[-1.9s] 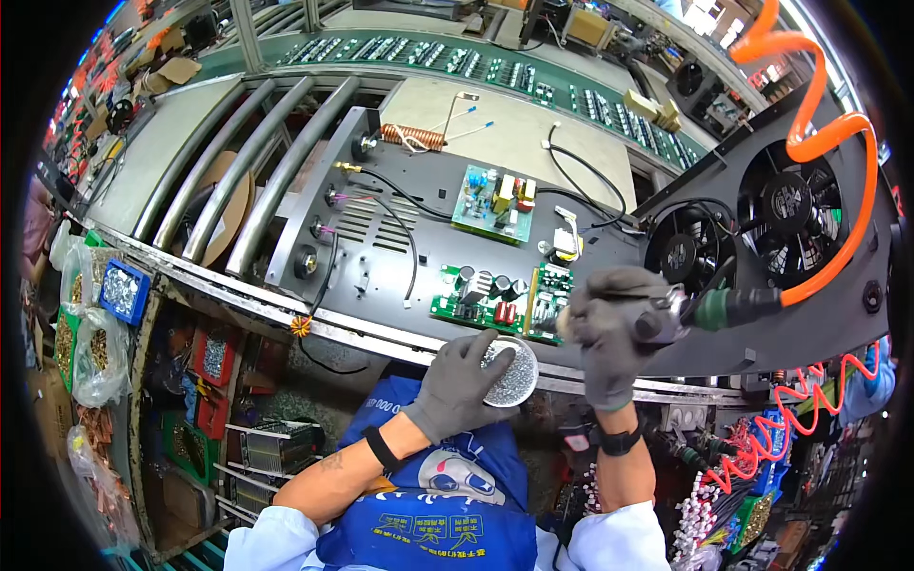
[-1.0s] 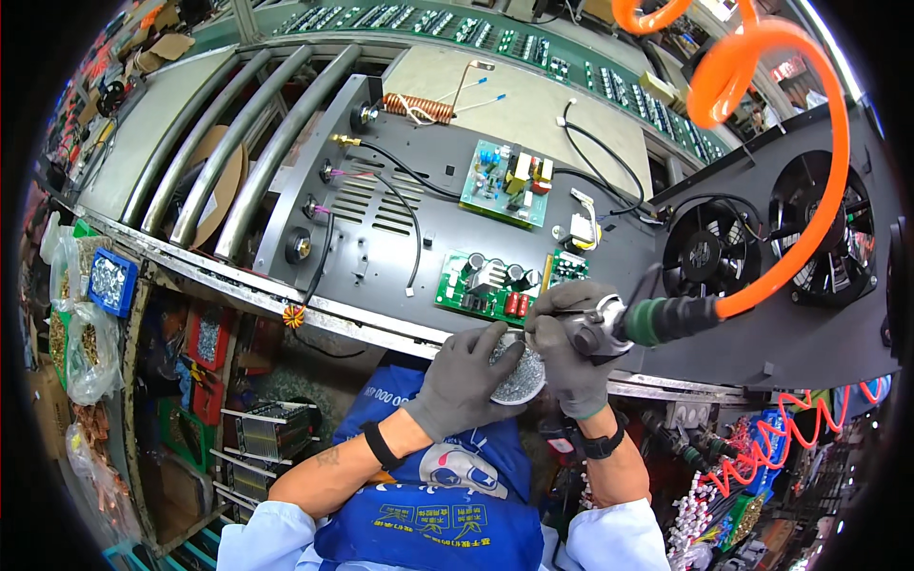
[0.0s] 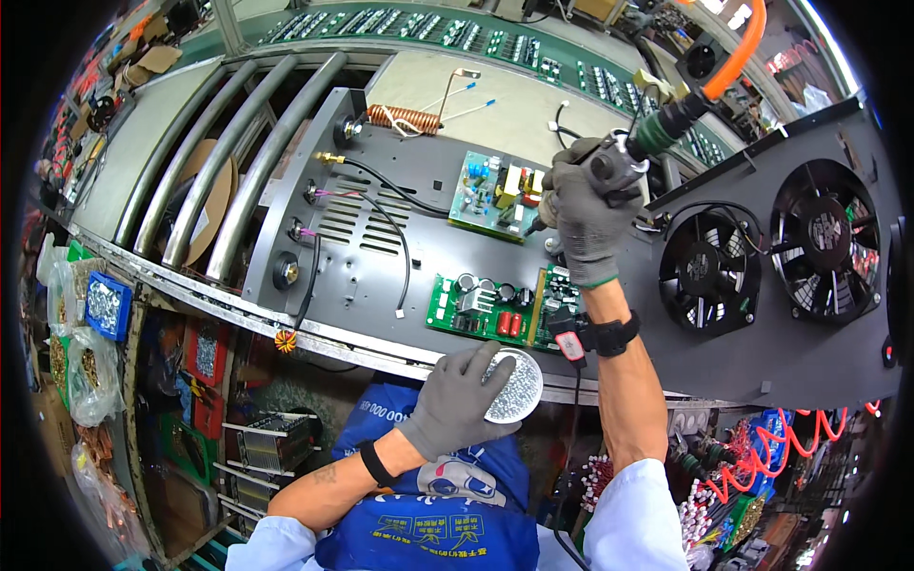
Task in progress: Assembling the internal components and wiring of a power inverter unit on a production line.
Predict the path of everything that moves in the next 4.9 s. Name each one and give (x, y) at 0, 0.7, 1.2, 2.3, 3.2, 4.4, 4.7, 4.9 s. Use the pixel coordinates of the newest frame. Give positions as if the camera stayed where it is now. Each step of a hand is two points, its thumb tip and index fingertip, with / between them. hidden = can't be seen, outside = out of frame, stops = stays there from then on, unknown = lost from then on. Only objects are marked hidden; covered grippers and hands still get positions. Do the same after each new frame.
pneumatic screwdriver with orange hose: (617, 164) (645, 362) (628, 356) (545, 118) (617, 124) (719, 246) (658, 115) (627, 84)
right hand: (559, 168)/(569, 154) (564, 350)/(593, 322) (551, 348)/(572, 323) (484, 136)/(489, 107) (511, 147)/(526, 123) (687, 237)/(657, 204) (611, 108)/(614, 97) (574, 78)/(582, 68)

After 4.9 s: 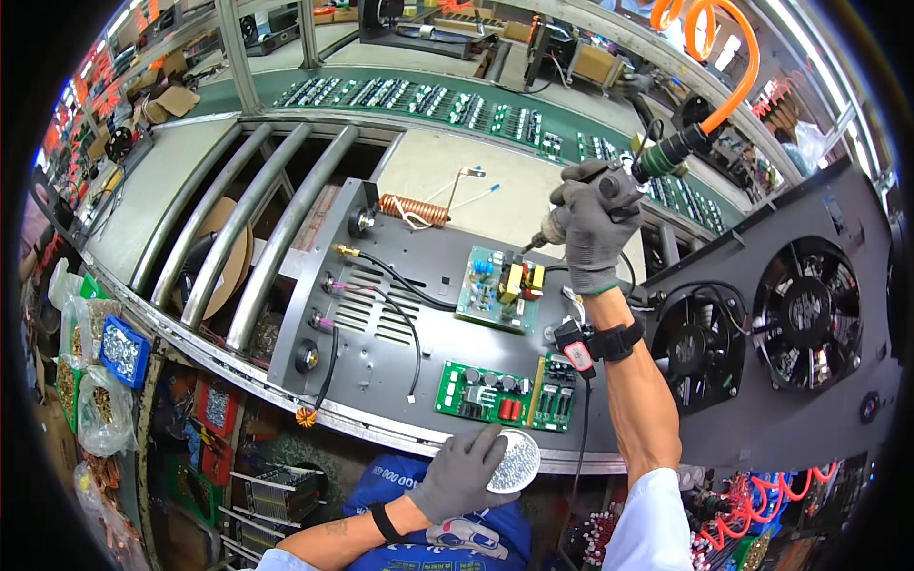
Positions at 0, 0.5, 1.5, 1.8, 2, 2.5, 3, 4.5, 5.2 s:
pneumatic screwdriver with orange hose: (621, 186) (545, 170) (635, 428) (623, 435) (619, 435) (604, 433) (702, 281) (653, 218) (576, 47)
small white dish of screws: (510, 461) (503, 451) (517, 483) (520, 486) (519, 481) (513, 470) (507, 451) (504, 451) hidden
left hand: (512, 491)/(503, 440) (516, 491)/(507, 442) (511, 487)/(502, 432) (514, 488)/(506, 432) (511, 486)/(505, 432) (511, 486)/(504, 434) (512, 494)/(504, 443) (499, 519)/(509, 448) (500, 512)/(505, 459)
right hand: (572, 183)/(579, 172) (493, 178)/(501, 162) (562, 438)/(592, 409) (552, 440)/(580, 414) (551, 437)/(576, 412) (532, 435)/(546, 413) (637, 255)/(655, 233) (582, 187)/(593, 170) (543, 34)/(552, 44)

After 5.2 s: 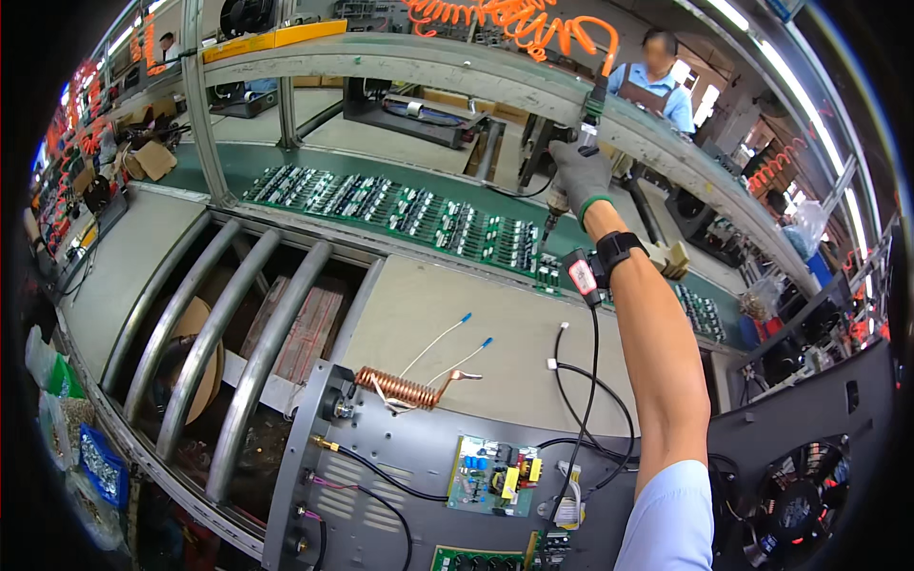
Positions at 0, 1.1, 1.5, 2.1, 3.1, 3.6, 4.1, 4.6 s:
pneumatic screwdriver with orange hose: (583, 148) (546, 148) (533, 148) stops
yellow and white wire bundle with white plug: (574, 482) (574, 482) (574, 482) (574, 482) (602, 478) (596, 532) (582, 539) (592, 521)
right hand: (553, 144)/(562, 157) (591, 492)/(589, 473) (583, 555)/(583, 538) (560, 561)/(564, 544) (584, 518)/(583, 492) (607, 552)/(606, 542) (585, 567)/(594, 548) (600, 538)/(607, 525)

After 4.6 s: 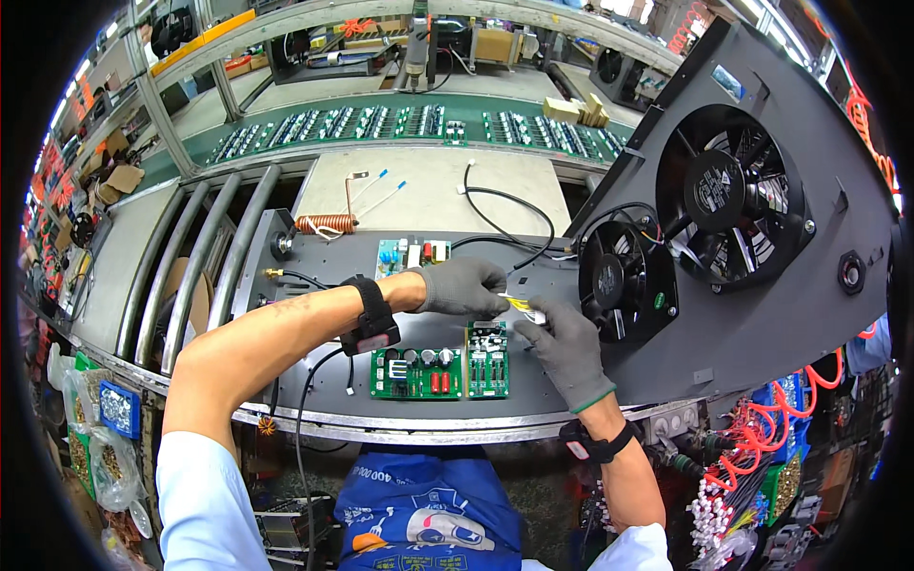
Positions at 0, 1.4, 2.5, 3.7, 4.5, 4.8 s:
yellow and white wire bundle with white plug: (520, 305) (490, 305) stops
left hand: (503, 308)/(491, 306) (485, 299)/(470, 292) (478, 321)/(474, 316) (482, 328)/(462, 322) (462, 317)/(451, 308) (445, 443)/(453, 428)
right hand: (529, 318)/(535, 305) (500, 329)/(496, 319) (498, 323)/(503, 322) (498, 328)/(510, 334) (513, 466)/(510, 456) (599, 478)/(602, 480)

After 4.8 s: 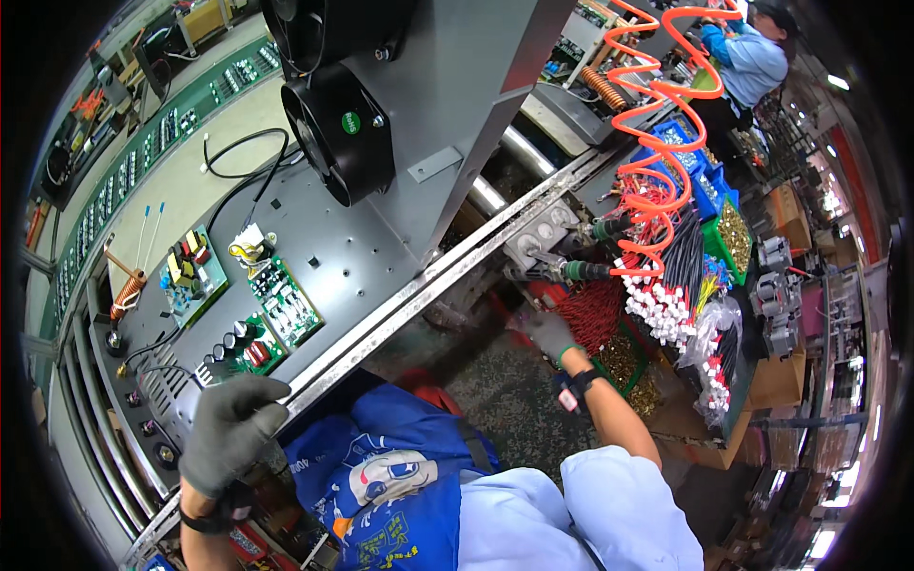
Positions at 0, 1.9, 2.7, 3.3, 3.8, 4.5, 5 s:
red and black twisted wire: hidden hidden (363, 368) (229, 266) (238, 274) (240, 275) (257, 251)
left hand: (279, 415)/(280, 394) (447, 392)/(438, 369) (312, 396)/(310, 377) (238, 407)/(224, 396) (244, 408)/(229, 396) (249, 409)/(236, 396) unknown
right hand: (520, 327)/(526, 326) (597, 305)/(596, 310) (352, 376)/(349, 348) (212, 276)/(212, 271) (225, 271)/(219, 273) (227, 282)/(221, 282) (235, 221)/(250, 188)

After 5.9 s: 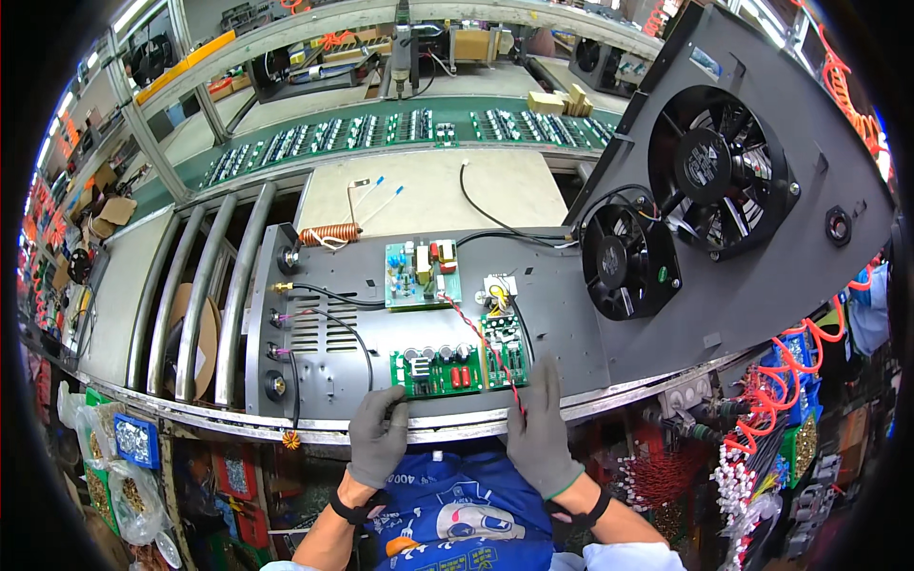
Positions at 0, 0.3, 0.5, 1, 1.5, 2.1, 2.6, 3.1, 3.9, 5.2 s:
red and black twisted wire: (490, 347) (487, 374) (521, 352) (495, 377) stops
black cable with white plug: (527, 343) (522, 378) (567, 375) (517, 386) stops
black cable with white plug: (490, 217) (490, 217) (490, 217) (490, 217) (490, 217) (464, 176) (455, 217) (468, 222) hidden (474, 232)
thin black fan cable: (628, 187) (628, 187) (628, 187) (628, 187) (628, 187) (628, 187) (628, 187) (628, 187) (612, 206) (701, 273)
left hand: (404, 409)/(401, 393) (405, 422)/(403, 406) (412, 430)/(409, 415) (423, 452)/(421, 438) (383, 456)/(377, 444) (355, 425)/(351, 415) (354, 425)/(352, 416) (375, 350)/(375, 330) (601, 229)/(605, 205) (665, 385)/(681, 344)
right hand: (521, 408)/(532, 368) (521, 451)/(533, 415) (586, 428)/(590, 395) (543, 470)/(541, 454) (525, 268)/(525, 257) (470, 180)/(463, 175) (465, 216)/(457, 214) (476, 228)/(472, 215) (565, 423)/(567, 413) (715, 334)/(733, 306)

